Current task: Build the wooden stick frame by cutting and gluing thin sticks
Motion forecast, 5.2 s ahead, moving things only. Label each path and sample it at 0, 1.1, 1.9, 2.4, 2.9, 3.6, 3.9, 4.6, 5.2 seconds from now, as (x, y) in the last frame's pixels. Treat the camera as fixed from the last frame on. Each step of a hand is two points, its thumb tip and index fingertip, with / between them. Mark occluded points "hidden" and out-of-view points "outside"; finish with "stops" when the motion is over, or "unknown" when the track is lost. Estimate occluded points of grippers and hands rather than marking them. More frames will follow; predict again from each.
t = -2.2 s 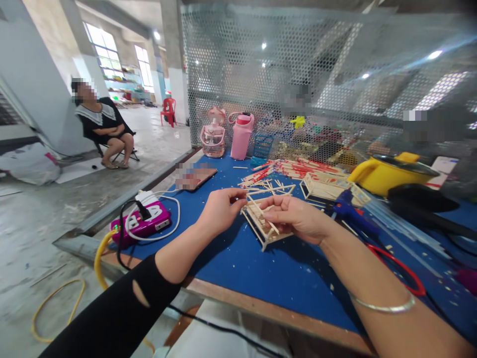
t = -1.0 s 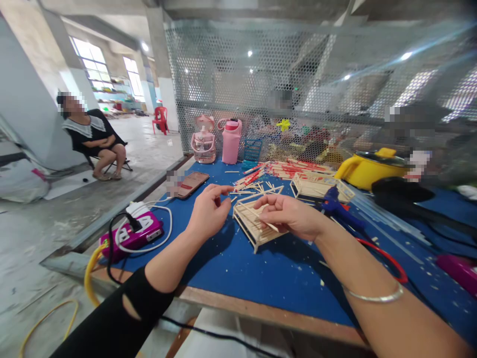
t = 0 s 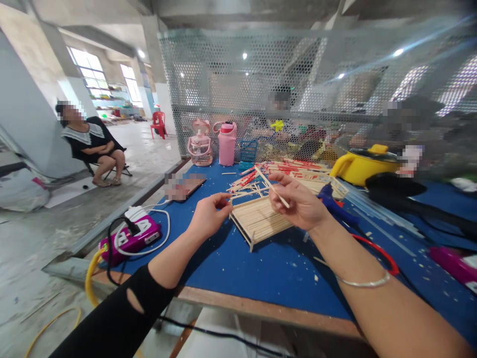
thin wooden stick: (272, 187) (323, 291) (288, 304) (271, 286) (279, 303) (283, 311) (289, 318) (304, 341) (300, 345)
scissors with red and yellow handles: (361, 246) (361, 246) (361, 246) (345, 239) (395, 303) outside outside outside (339, 352)
left hand: (233, 206)/(233, 198) (225, 218)/(219, 207) (289, 272)/(282, 260) (285, 267)/(278, 272) (287, 273)/(288, 281) (290, 292)/(289, 281) (302, 311)/(306, 315) (312, 323)/(318, 333) (307, 319)/(320, 324)
right hand: (274, 188)/(270, 180) (333, 294)/(322, 272) (294, 306)/(292, 300) (345, 250)/(349, 242) (369, 321)/(358, 277) outside/(318, 302) outside/(312, 309) outside/(316, 301) outside/(302, 301)

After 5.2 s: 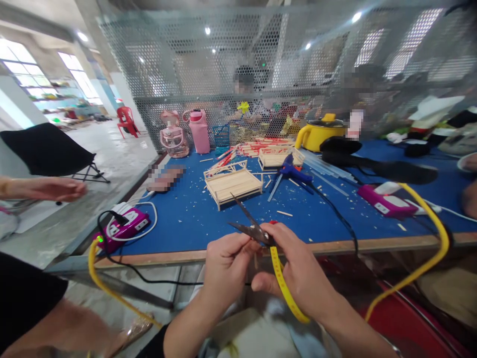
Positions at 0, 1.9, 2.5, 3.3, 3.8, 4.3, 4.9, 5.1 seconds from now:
thin wooden stick: (255, 255) (251, 234) (250, 233) (249, 233) (248, 232) (248, 219) (255, 226) (261, 226)
scissors with red and yellow handles: (272, 248) hidden (308, 211) (308, 211) (309, 210) (302, 208) (287, 204) (275, 211)
left hand: (258, 239)/(268, 241) (258, 224)/(261, 225) (258, 222)/(260, 224) (257, 219)/(258, 223) (256, 217)/(257, 221) (251, 204)/(248, 211) (258, 224)/(256, 227) (261, 228)/(267, 230)

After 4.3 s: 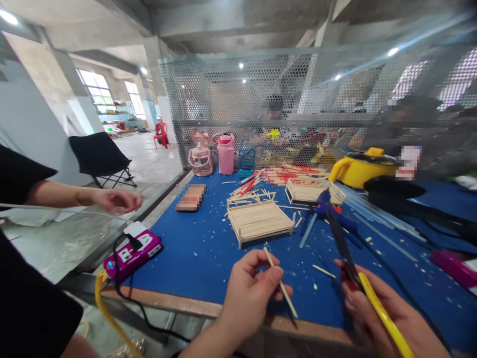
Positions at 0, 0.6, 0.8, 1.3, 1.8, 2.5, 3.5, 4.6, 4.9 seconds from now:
thin wooden stick: (280, 282) (289, 295) (298, 297) (275, 275) (282, 286) (286, 291) (287, 290) (287, 297) (287, 299)
scissors with red and yellow handles: (354, 279) (343, 283) (324, 291) (315, 307) (313, 312) (318, 318) (320, 318) (323, 329) (327, 325)
left hand: (288, 266)/(278, 267) (294, 294)/(289, 294) (298, 300)/(305, 302) (280, 273)/(281, 294) (286, 284)/(286, 305) (282, 291)/(290, 304) (288, 288)/(294, 297) (283, 297)/(290, 326) (289, 296)/(294, 315)

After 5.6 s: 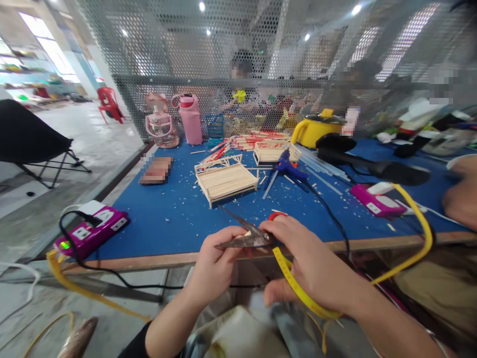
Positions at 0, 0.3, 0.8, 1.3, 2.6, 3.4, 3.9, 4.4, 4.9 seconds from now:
thin wooden stick: (247, 236) (248, 236) (246, 231) (248, 232) (251, 248) (243, 185) (245, 179) (247, 175) (248, 172)
scissors with red and yellow handles: (276, 249) (275, 249) (276, 241) (273, 248) (304, 196) stops
left hand: (246, 238)/(253, 244) (246, 240)/(257, 248) (249, 229)/(252, 234) (250, 233)/(249, 232) (257, 223)/(251, 224) (234, 162)/(237, 165) (189, 177)/(188, 168) (201, 180)/(209, 168) (205, 180)/(212, 173)
right hand: (260, 296)/(259, 234) (256, 294)/(260, 242) (257, 268)/(261, 240) (254, 285)/(259, 236) (303, 201)/(307, 203) (241, 189)/(245, 194) unknown

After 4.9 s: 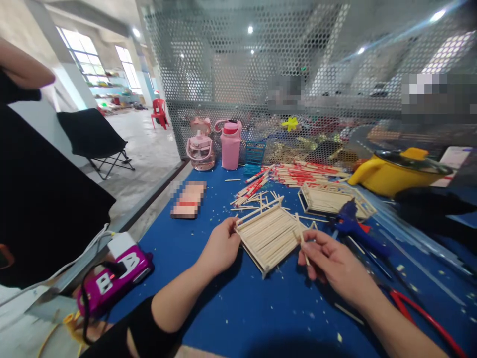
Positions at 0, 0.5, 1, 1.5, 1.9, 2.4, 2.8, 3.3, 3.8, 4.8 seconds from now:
thin wooden stick: (303, 242) (288, 249) (297, 230) (361, 294) (301, 234) (275, 291) (268, 288) (277, 295) (274, 294) (273, 293)
unfinished wooden stick frame: (271, 236) (269, 240) (269, 240) (275, 244) (274, 259) stops
left hand: (240, 234)/(249, 223) (234, 239)/(239, 221) (233, 235)/(232, 216) (246, 256)/(243, 225) (247, 284)/(240, 263) (245, 282)/(239, 263) (246, 282)/(248, 270) (238, 278)/(249, 274) stops
right hand: (298, 242)/(297, 243) (286, 250)/(292, 257) (295, 236)/(297, 243) (356, 294)/(346, 294) (309, 247)/(304, 252) (307, 308)/(302, 307) (295, 302)/(289, 301) (297, 309)/(302, 290) (315, 317)/(305, 313) (311, 315)/(303, 310)

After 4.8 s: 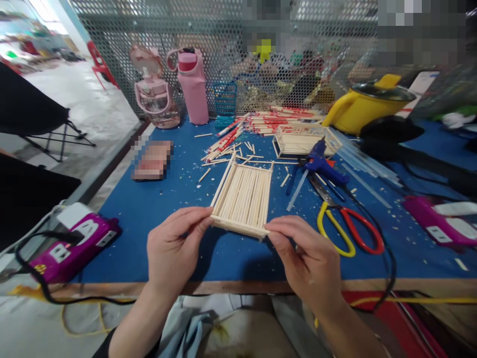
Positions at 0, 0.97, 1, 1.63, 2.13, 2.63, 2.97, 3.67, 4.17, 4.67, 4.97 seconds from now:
thin wooden stick: (238, 224) (238, 224) (238, 224) (242, 226) (238, 224) (261, 253) (284, 289) (275, 258) (286, 262) (299, 267) (302, 272)
scissors with red and yellow handles: (335, 211) (335, 211) (335, 211) (335, 211) (335, 211) (335, 211) (335, 211) (347, 230) (351, 307) (341, 300) (341, 300)
left hand: (207, 217)/(214, 213) (210, 219)/(214, 211) (210, 219)/(214, 211) (208, 220)/(216, 215) (209, 219)/(210, 208) (205, 257)/(203, 228) (298, 291)/(289, 317) (284, 257)/(287, 265) (310, 264)/(305, 291) (302, 273)/(311, 292) (304, 280)/(336, 293)
right hand: (271, 233)/(264, 231) (271, 237)/(267, 233) (270, 237)/(267, 233) (273, 239)/(267, 230) (271, 237)/(264, 232) (305, 257)/(295, 253) (303, 294)/(289, 294) (349, 239)/(352, 212) (315, 342)/(312, 262) outside/(306, 256) outside/(301, 258)

